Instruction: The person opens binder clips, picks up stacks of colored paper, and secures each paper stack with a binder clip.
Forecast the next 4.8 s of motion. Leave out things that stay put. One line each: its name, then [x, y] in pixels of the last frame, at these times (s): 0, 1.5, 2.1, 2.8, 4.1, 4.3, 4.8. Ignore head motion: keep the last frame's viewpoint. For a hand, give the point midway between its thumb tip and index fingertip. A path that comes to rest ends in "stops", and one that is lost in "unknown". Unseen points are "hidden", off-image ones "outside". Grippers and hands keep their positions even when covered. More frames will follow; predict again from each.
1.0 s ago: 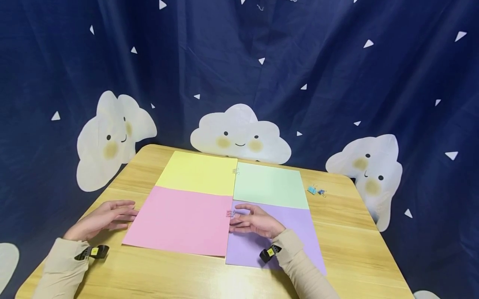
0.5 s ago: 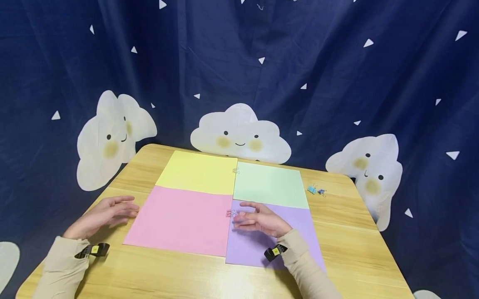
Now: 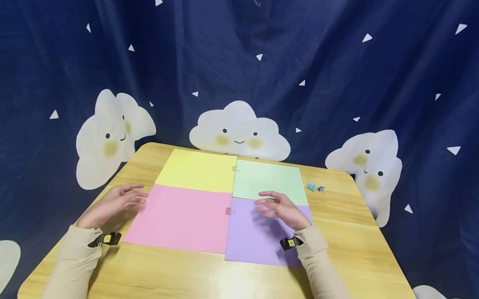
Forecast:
left hand: [139, 189] [227, 179] [234, 200] [231, 202] [235, 208] stops
right hand: [260, 199] [316, 184] [318, 188] [319, 190] [327, 189] [327, 188] [323, 189]

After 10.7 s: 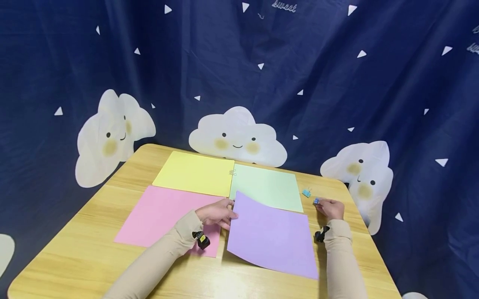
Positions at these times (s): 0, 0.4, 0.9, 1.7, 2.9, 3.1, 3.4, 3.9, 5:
purple paper stack: [272, 233] [272, 233] [271, 231] [267, 228] [261, 221] [261, 218] [260, 211] [258, 200] [253, 186]
left hand: [236, 213] [235, 211] [234, 210] [232, 211] [224, 204] [224, 202] [222, 197] [220, 188] [214, 175]

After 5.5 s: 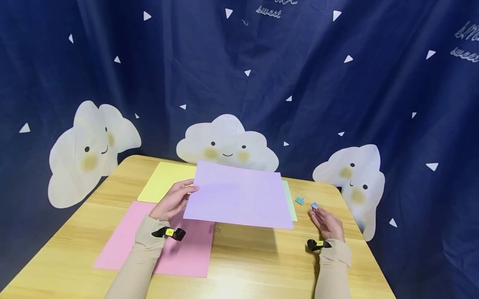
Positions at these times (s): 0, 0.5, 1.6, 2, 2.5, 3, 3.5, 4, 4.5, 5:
blue binder clip: [314, 205] [307, 196] [301, 193] [297, 193] [292, 193] [288, 194] stops
right hand: [316, 208] [310, 198] [305, 195] [304, 195] [301, 196] [298, 197] stops

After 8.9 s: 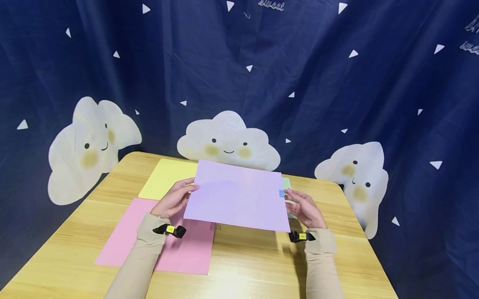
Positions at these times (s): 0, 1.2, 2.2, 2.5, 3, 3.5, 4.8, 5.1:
purple paper stack: [239, 195] [235, 191] [238, 189] [239, 189] [240, 191] [248, 197] [264, 219] [266, 224]
blue binder clip: [282, 194] [278, 187] [280, 186] [281, 186] [282, 187] [290, 192] [306, 212] [308, 217]
left hand: [199, 185] [195, 183] [197, 183] [199, 186] [199, 187] [206, 192] [217, 208] [219, 211]
right hand: [285, 192] [272, 199] [272, 195] [273, 195] [274, 197] [281, 202] [299, 223] [299, 228]

